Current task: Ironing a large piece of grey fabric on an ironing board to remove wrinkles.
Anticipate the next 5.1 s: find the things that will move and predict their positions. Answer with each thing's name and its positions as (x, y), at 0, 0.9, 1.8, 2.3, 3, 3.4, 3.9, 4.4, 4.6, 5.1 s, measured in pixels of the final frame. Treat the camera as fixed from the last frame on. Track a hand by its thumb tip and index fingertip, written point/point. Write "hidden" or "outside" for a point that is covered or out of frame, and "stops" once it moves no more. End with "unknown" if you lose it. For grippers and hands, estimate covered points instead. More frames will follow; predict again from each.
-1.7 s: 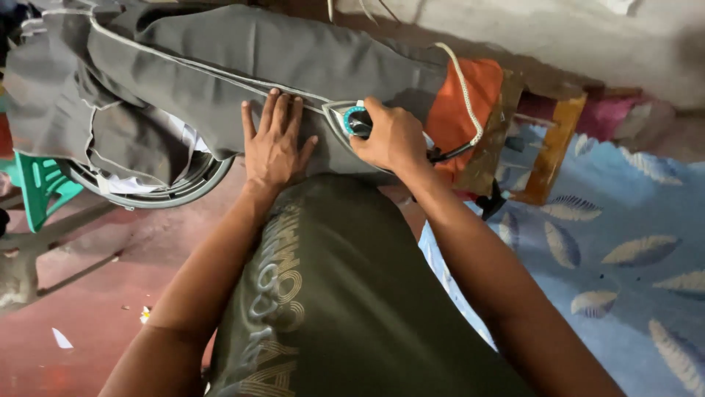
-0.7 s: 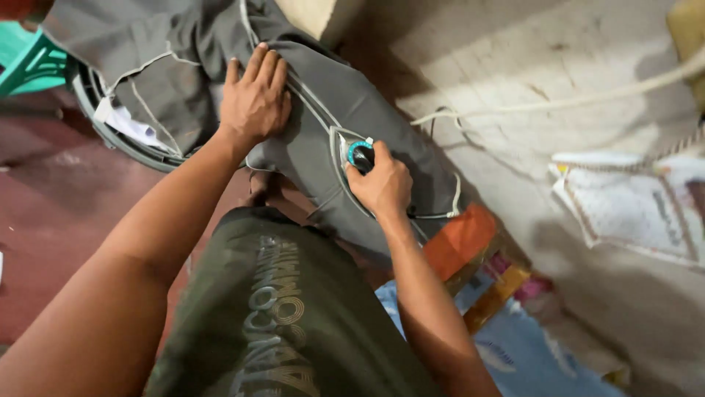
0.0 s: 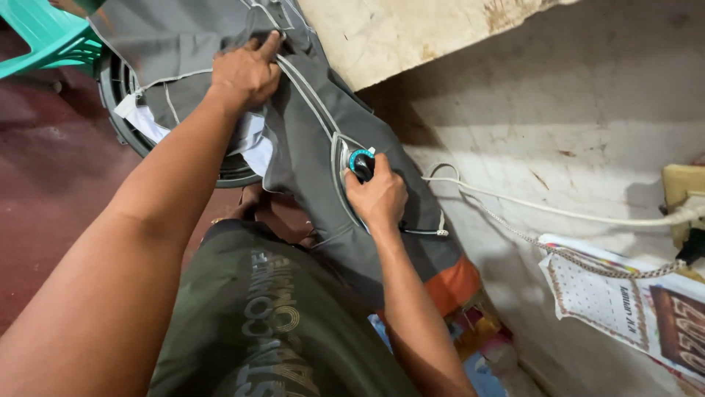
steam iron with teal dial: (361, 180) (363, 190) (389, 240) (382, 199) (396, 266) (400, 258) (399, 247) (393, 247) stops
grey fabric with white seams: (319, 127) (329, 145) (350, 162) (349, 151) (356, 176) (357, 174) (359, 168) (350, 169) (352, 170) (356, 167)
left hand: (275, 64)/(275, 33) (331, 136)/(319, 98) (358, 159)/(326, 92) (351, 135)/(326, 82) (359, 178)/(369, 150) (372, 194)/(383, 161) (368, 191)/(382, 159) stops
right hand: (348, 172)/(373, 168) (352, 184)/(372, 169) (376, 232)/(400, 231) (366, 193)/(391, 190) (383, 263)/(404, 260) (389, 251)/(411, 254) (389, 240)/(410, 238) (381, 242)/(404, 241) (378, 249)/(401, 243) (379, 246)/(402, 237)

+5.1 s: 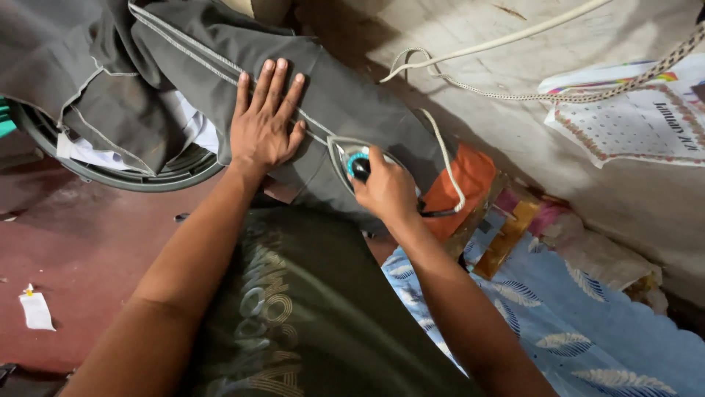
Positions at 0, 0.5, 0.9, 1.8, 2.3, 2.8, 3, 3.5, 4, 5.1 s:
steam iron with teal dial: (368, 173) (364, 155) (372, 181) (402, 195) (419, 223) (411, 203) (406, 189) (426, 209) (444, 251) (384, 178)
grey fabric with white seams: (281, 105) (283, 107) (282, 108) (309, 122) (318, 129) (325, 131) (322, 126) (320, 127) (325, 129) (312, 121)
left hand: (303, 121)/(301, 75) (305, 122)/(303, 74) (305, 122)/(301, 75) (316, 126)/(310, 78) (314, 134)/(309, 84) (320, 144)/(326, 101) (351, 190)/(366, 156) (348, 197)/(363, 162) (351, 196)/(356, 159) (305, 147)/(302, 116)
right hand: (352, 178)/(372, 158) (349, 153)/(374, 138) (356, 182)/(379, 168) (390, 189)/(416, 185) (410, 217)/(427, 215) (397, 202)/(412, 196) (396, 188)/(415, 175) (419, 203)/(441, 196) (431, 245)/(447, 245) (371, 187)/(387, 170)

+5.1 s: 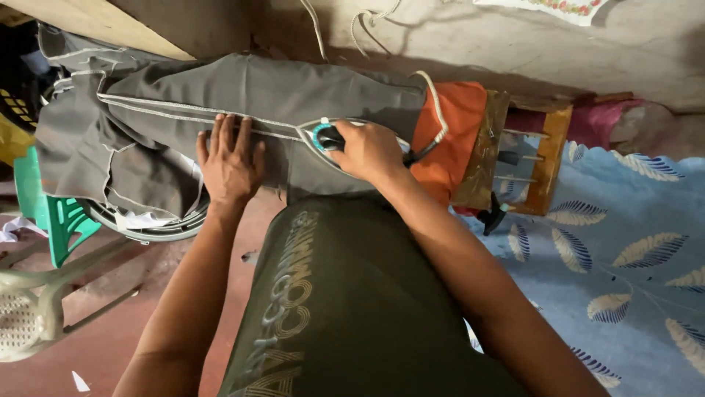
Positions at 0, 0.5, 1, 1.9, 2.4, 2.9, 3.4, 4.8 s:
steam iron with teal dial: (344, 142) (426, 185) (504, 201) (320, 137) (267, 124) (250, 125) (292, 142) (230, 113)
grey fabric with white seams: (259, 119) (258, 126) (265, 136) (247, 125) (222, 123) (228, 123) (233, 119) (233, 120)
left hand: (263, 144)/(248, 118) (310, 168)/(304, 116) (400, 185)/(402, 140) (231, 119)/(223, 118) (168, 118)/(149, 106) (193, 117)/(179, 94) (212, 111)/(181, 85) (205, 119)/(184, 88)
right hand: (335, 156)/(343, 134) (415, 186)/(431, 172) (493, 210)/(516, 195) (312, 146)/(324, 131) (262, 134)/(271, 115) (242, 134)/(250, 110) (285, 149)/(291, 126) (221, 115)/(238, 98)

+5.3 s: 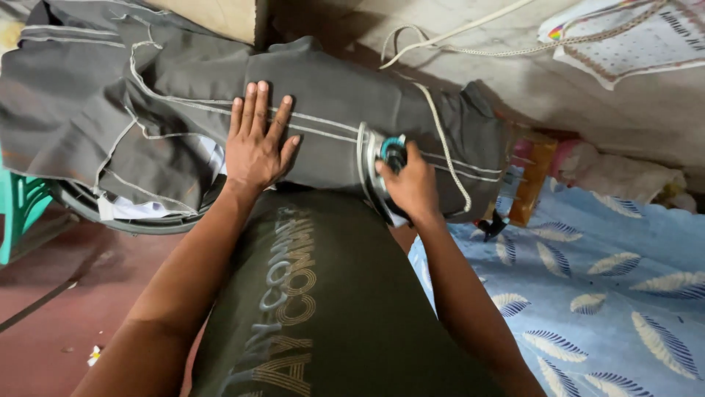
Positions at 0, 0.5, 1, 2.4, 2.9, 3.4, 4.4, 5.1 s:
steam iron with teal dial: (388, 169) (436, 181) (406, 157) (323, 139) (284, 133) (374, 156) (422, 166) (448, 180)
grey fabric with white seams: (308, 121) (318, 127) (317, 123) (292, 119) (307, 127) (314, 121) (334, 125) (343, 130)
left hand: (301, 136)/(291, 98) (308, 164)/(299, 126) (303, 153)/(289, 119) (262, 148)/(239, 110) (229, 139)/(217, 103) (254, 132)/(219, 103) (302, 124)/(227, 104) (273, 117)/(222, 104)
right hand: (380, 165)/(403, 150) (425, 183)/(440, 171) (390, 152)/(407, 146) (319, 139)/(336, 127) (278, 140)/(287, 120) (350, 159)/(356, 133) (382, 163)/(395, 146) (407, 167)/(411, 155)

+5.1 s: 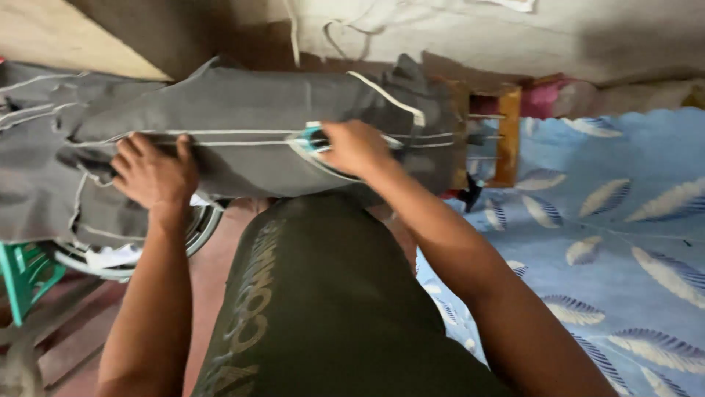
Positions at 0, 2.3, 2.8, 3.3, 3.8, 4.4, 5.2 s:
steam iron with teal dial: (333, 147) (495, 143) (500, 137) stops
grey fabric with white seams: (264, 132) (266, 163) (262, 191) (190, 26) (226, 152) (251, 137) (242, 137)
left hand: (184, 137)/(132, 136) (375, 147)/(366, 140) (582, 396)/outside unknown
right hand: (326, 150)/(329, 137) (501, 114)/(513, 94) (418, 72)/(418, 60) outside (334, 220)/(334, 209) (349, 220)/(362, 187) (467, 197)/(471, 196)

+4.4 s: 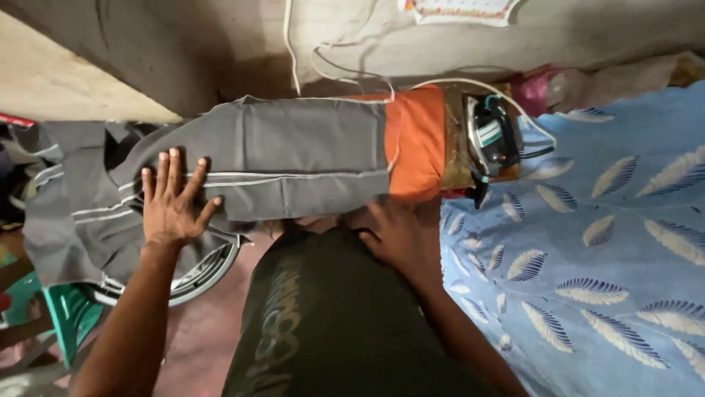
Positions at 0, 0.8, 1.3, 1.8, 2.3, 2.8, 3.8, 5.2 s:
red spray bottle with black nozzle: (471, 193) (476, 198) (460, 221) (418, 216) (353, 215) (427, 220) (485, 185) (485, 185)
left hand: (221, 200)/(204, 160) (326, 205)/(324, 181) (365, 206)/(373, 184) (361, 220)/(356, 213) (460, 368)/(477, 387) (426, 241)/(409, 257) (381, 193)/(397, 145) (385, 187)/(379, 180)
right hand: (360, 231)/(369, 199) (470, 196)/(474, 194) (439, 193)/(441, 196) (384, 187)/(393, 192) (322, 200)/(333, 198) (401, 191)/(410, 196) (427, 182)/(431, 165) (504, 109)/(509, 101)

